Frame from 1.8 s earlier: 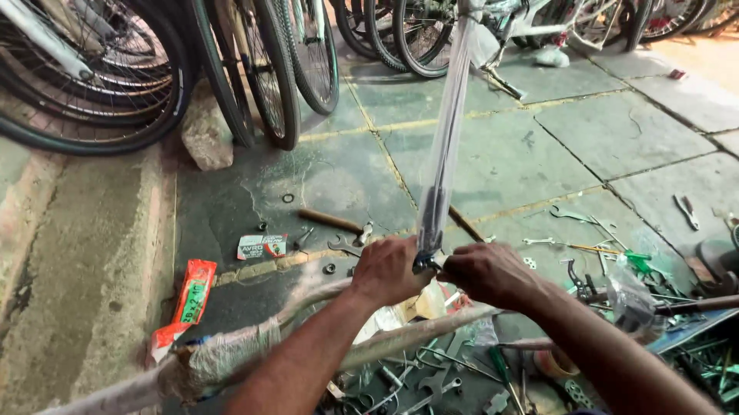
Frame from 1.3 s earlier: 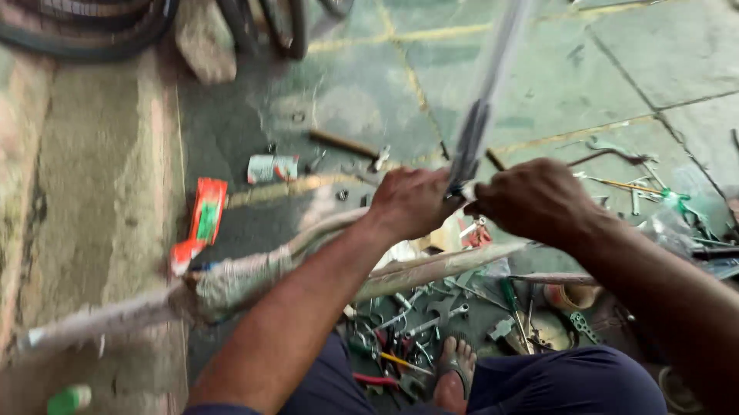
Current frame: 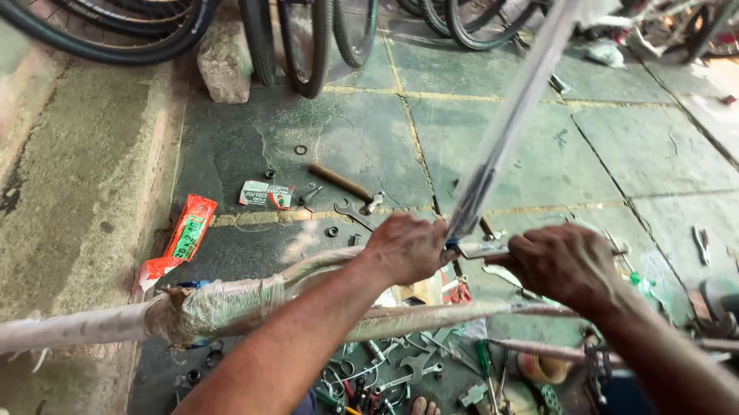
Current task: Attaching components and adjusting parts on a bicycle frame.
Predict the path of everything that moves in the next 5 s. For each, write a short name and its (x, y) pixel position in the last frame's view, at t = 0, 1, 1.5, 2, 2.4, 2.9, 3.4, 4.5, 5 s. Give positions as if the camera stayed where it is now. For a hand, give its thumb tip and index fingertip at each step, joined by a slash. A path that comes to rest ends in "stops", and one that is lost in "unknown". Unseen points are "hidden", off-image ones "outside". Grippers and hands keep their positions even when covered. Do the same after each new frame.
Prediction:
plastic-wrapped bicycle frame: (277, 300) (300, 326) (300, 337) (321, 402) (321, 402) (313, 320) (270, 362) (323, 334) (311, 312)
silver spanner: (494, 251) (480, 257) (490, 265) (473, 283) (522, 308) hidden hidden hidden hidden
left hand: (460, 253)/(434, 245) (458, 260)/(435, 246) (463, 264)/(438, 247) (464, 235)/(440, 231) (508, 349)/(488, 345) (412, 412)/(403, 387) (406, 312)/(375, 255) (285, 375)/(202, 312) unknown
right hand: (496, 260)/(530, 262) (487, 262)/(520, 259) (491, 272)/(519, 262) (472, 290)/(483, 291) (486, 291)/(541, 266) (499, 269)/(498, 273) (407, 249)/(421, 201) (399, 359)/(398, 348) (402, 333)/(395, 336)

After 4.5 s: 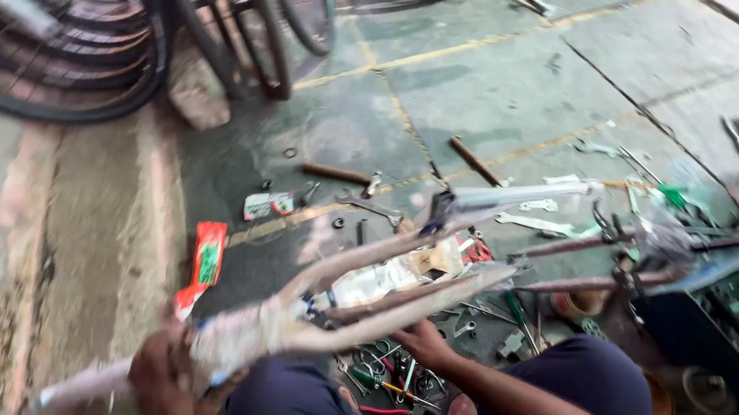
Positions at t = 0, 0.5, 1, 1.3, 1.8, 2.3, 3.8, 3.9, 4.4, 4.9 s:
plastic-wrapped bicycle frame: (283, 323) (281, 306) (282, 314) (283, 319) (242, 270) (201, 317) (189, 278) (186, 274) (202, 270) (192, 304)
right hand: (385, 330)/(386, 320) (389, 305)/(386, 309) (540, 256)/(523, 255) (521, 257)/(495, 254) (502, 263)/(462, 260) (454, 225)/(451, 233) (416, 229)/(439, 202) (415, 229)/(440, 200) (416, 230)/(445, 207) (465, 221)/(452, 230)

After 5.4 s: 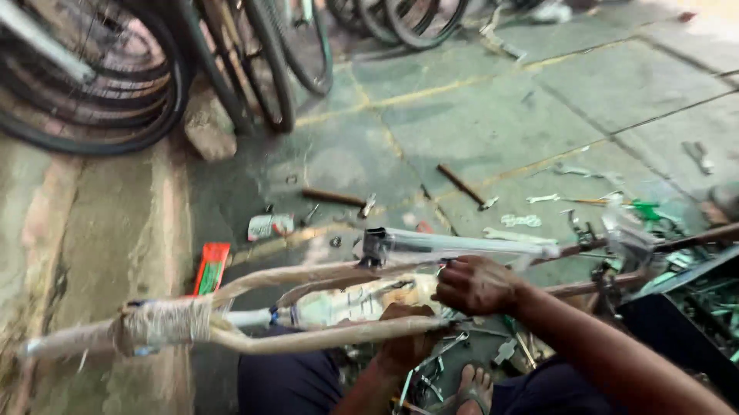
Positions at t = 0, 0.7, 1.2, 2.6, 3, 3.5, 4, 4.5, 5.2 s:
plastic-wrapped bicycle frame: (225, 317) (250, 265) (234, 251) (244, 246) (245, 242) (239, 227) (243, 239) stops
left hand: (457, 313)/(433, 310) (448, 288)/(436, 281) (432, 265)/(418, 256) (414, 272)/(416, 215) (415, 265)/(416, 215) (424, 222)/(425, 219) stops
right hand: (442, 290)/(448, 285) (441, 260)/(444, 256) (416, 251)/(437, 245) (427, 235)/(443, 227) (428, 236)/(442, 223) (433, 223)/(439, 208) (427, 233)/(432, 220) stops

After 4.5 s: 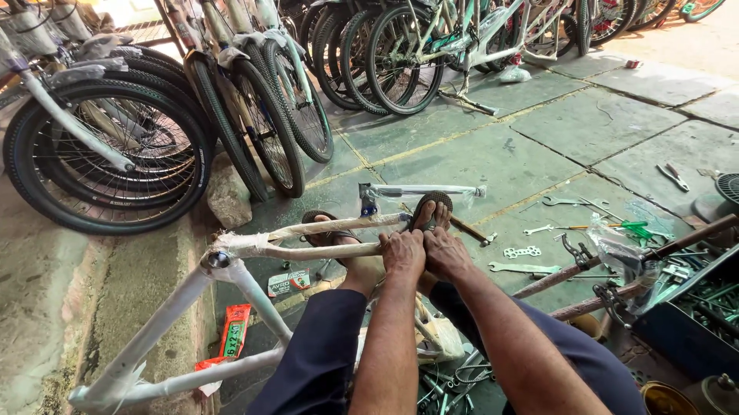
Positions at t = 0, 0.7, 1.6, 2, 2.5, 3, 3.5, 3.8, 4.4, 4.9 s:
plastic-wrapped bicycle frame: (266, 267) (266, 268) (260, 270) (260, 269) (260, 257) (269, 268) (285, 285) (285, 284) (289, 282) (271, 299)
left hand: (415, 240)/(417, 241) (414, 237)/(415, 240) (409, 236)/(410, 236) (407, 242)/(408, 232) (392, 241)/(386, 221) (389, 252)/(383, 235) (409, 302)/(408, 292) (415, 314)/(412, 295) (411, 312)/(410, 294) (420, 314)/(408, 295)
right hand: (420, 254)/(426, 242) (419, 251)/(424, 239) (414, 249)/(419, 234) (431, 257)/(429, 226) (450, 263)/(452, 255) (428, 256)/(435, 251) (458, 272)/(453, 264) (430, 294)/(432, 286) (441, 289)/(437, 281) (442, 273)/(443, 274)

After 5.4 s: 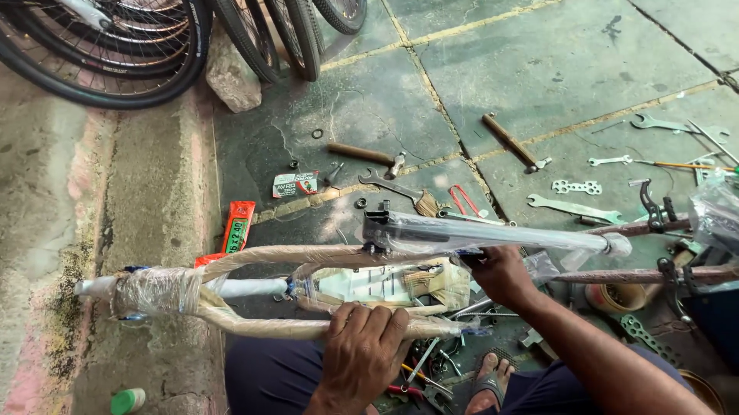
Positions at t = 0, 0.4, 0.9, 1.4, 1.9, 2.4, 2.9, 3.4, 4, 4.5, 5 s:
plastic-wrapped bicycle frame: (229, 288) (229, 287) (245, 302) (235, 282) (234, 276) (234, 280) (234, 275) (240, 280) (331, 261) (240, 283) (240, 281)
left hand: (413, 338)/(401, 313) (414, 337)/(401, 311) (426, 346)/(401, 305) (435, 311)/(404, 282) (438, 309)/(406, 285) (438, 310)/(406, 282) (442, 312)/(406, 283) (443, 315)/(408, 287) (477, 293)/(453, 253) (443, 308)/(407, 288) (441, 306)/(405, 285)
right hand: (461, 259)/(460, 257) (456, 257)/(457, 260) (418, 283)/(418, 281) (448, 241)/(440, 242) (439, 252)/(442, 252) (446, 258)/(443, 236) (447, 245)/(439, 239) (433, 275)/(440, 254) (435, 272)/(437, 279) (474, 302)/(472, 302) (451, 248)/(448, 221)

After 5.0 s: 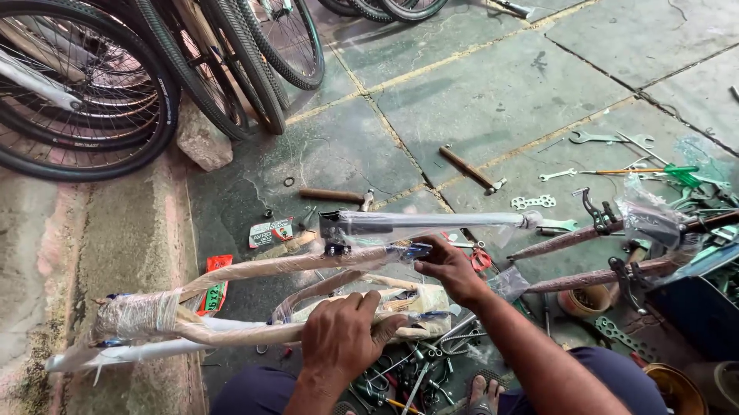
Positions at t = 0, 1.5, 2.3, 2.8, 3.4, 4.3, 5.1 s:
left hand: (404, 319)/(373, 305) (410, 338)/(378, 315) (405, 317)/(374, 303) (409, 314)/(376, 302) (409, 300)/(373, 285) (409, 299)/(375, 275) (421, 307)/(411, 295)
right hand: (416, 267)/(411, 242) (408, 260)/(401, 252) (423, 259)/(421, 249) (421, 262)/(413, 242) (444, 300)/(448, 285) (446, 305)/(433, 296) (464, 324)/(459, 314)

